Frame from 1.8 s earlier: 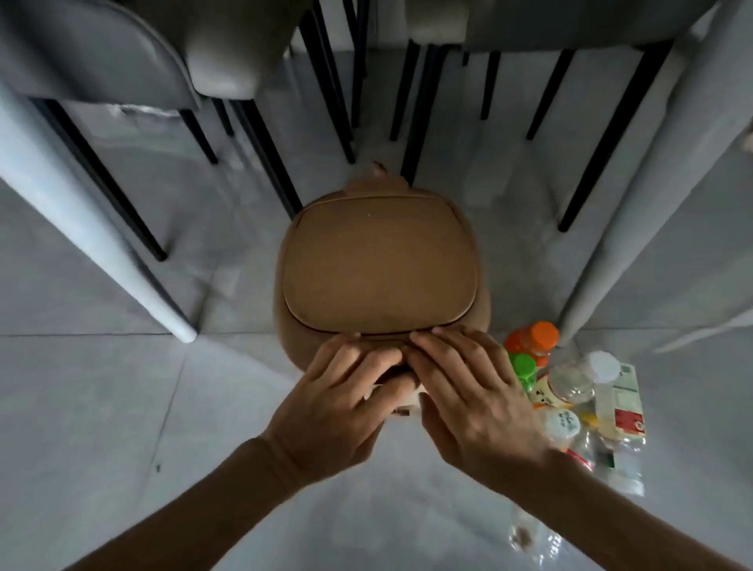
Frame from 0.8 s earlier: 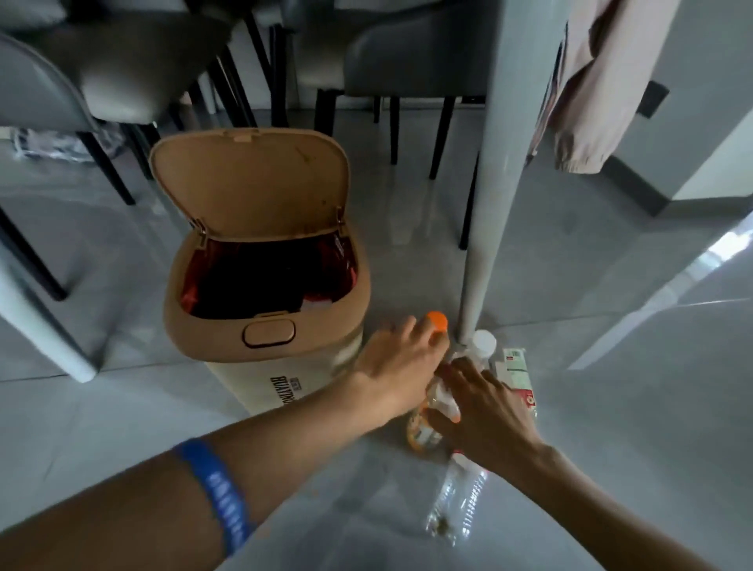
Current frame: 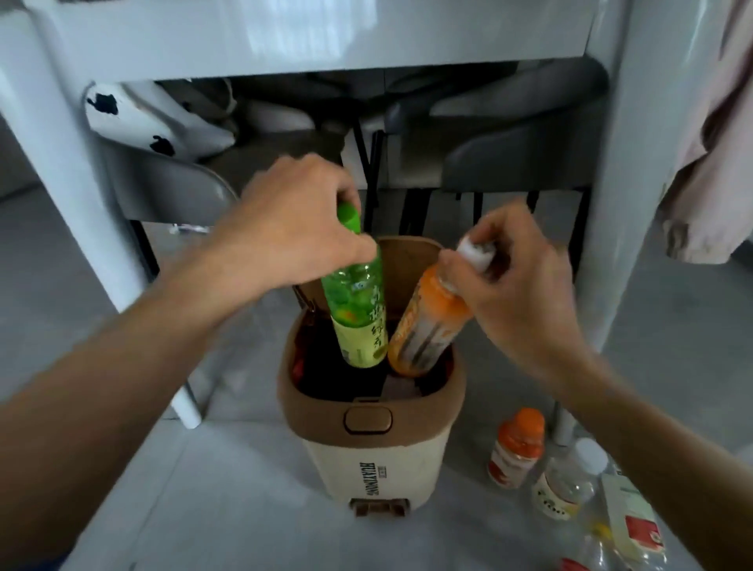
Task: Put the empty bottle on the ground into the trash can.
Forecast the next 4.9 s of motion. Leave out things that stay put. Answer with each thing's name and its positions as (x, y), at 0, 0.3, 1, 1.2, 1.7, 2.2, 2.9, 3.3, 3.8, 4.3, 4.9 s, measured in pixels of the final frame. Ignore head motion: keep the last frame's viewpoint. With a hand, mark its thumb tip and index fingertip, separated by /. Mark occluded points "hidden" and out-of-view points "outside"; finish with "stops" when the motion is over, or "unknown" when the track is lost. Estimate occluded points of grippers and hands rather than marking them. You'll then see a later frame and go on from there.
green bottle with green cap: (355, 300) (351, 337) (339, 359) stops
orange drink bottle with white cap: (431, 316) (400, 352) (410, 358) stops
bottle with orange cap and orange-white label: (516, 450) (516, 450) (516, 450) (539, 461) (436, 284) (326, 372) hidden hidden hidden hidden hidden
clear bottle with white cap and yellow-white 100 label: (567, 482) (567, 482) (567, 482) (568, 492) (492, 320) (369, 336) (363, 341) (370, 339) (362, 337) (377, 364) (377, 364)
clear bottle with red label and yellow cap: (588, 556) (588, 556) (588, 556) (588, 556) (588, 556) (588, 556) (588, 556) (588, 556) (588, 556) (588, 556) outside
clear square bottle with white and red label: (633, 524) (633, 524) (633, 524) (633, 524) (633, 524) (633, 524) (633, 524) (633, 524) (633, 524) (633, 524) (652, 524)
left hand: (375, 244)/(364, 220) (351, 347)/(352, 326) (552, 426)/(562, 394) (532, 471)/(538, 432) (482, 242)/(457, 207) (317, 381)/(324, 360) (330, 380)/(341, 375) (335, 372)/(334, 367) (330, 361)/(335, 346) (418, 331)/(419, 321) outside
right hand: (445, 256)/(473, 242) (395, 337)/(407, 328) (573, 455)/(578, 420) (569, 479)/(564, 444) (517, 227)/(544, 208) (369, 300)/(387, 272) (369, 316)/(387, 287) (378, 328)/(396, 316) (373, 329)/(394, 318) (451, 338)/(442, 331) (621, 570)/(657, 533)

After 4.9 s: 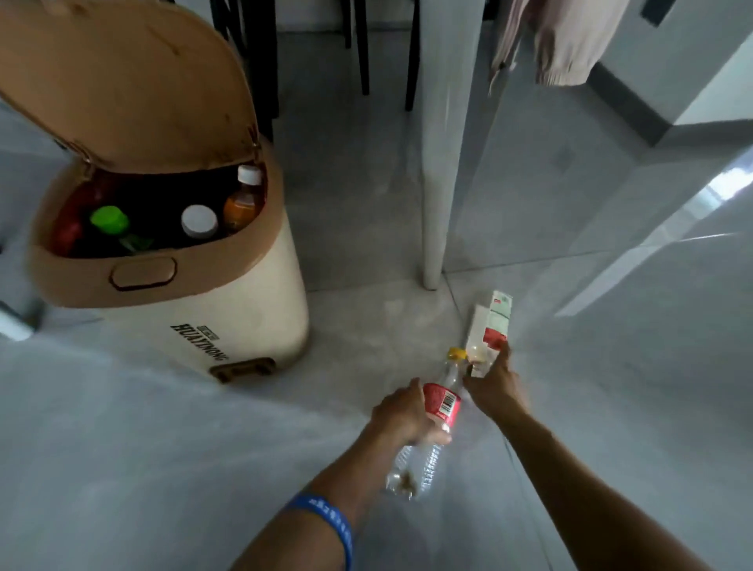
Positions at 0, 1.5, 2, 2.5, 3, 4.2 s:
orange drink bottle with white cap: (242, 204) hidden hidden hidden hidden (210, 203)
clear bottle with red label and yellow cap: (431, 424) (114, 209) (69, 229) (76, 237) (76, 237) (107, 202)
clear square bottle with white and red label: (489, 334) outside (13, 158) (44, 193) (57, 182) hidden
left hand: (455, 442)/(425, 389) (141, 202)/(135, 134) (92, 199)/(98, 200) (150, 206)/(161, 165) (146, 197)/(147, 141) (164, 231)/(139, 241)
right hand: (463, 373)/(495, 341) (137, 135)/(135, 81) (172, 165)/(146, 110) (142, 180)/(132, 135) (238, 207)/(229, 190) (208, 206)/(220, 172)

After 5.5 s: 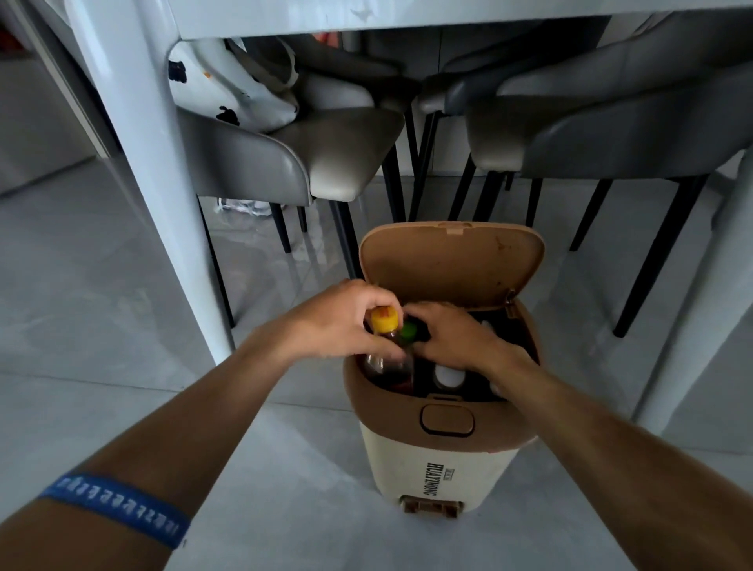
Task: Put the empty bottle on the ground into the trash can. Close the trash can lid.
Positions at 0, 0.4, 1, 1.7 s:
brown trash can lid: (452, 264) (452, 264) (452, 264) (447, 329)
green bottle with green cap: (408, 333) (440, 325) (447, 351) hidden
clear bottle with red label and yellow cap: (387, 353) (397, 369) (386, 381) (386, 381)
left hand: (407, 356)/(402, 328) (405, 386)/(424, 357) (409, 363)/(403, 357) (371, 335)/(372, 328)
right hand: (406, 348)/(395, 324) (441, 327)/(456, 304) (489, 358)/(498, 347) (535, 337)/(524, 357)

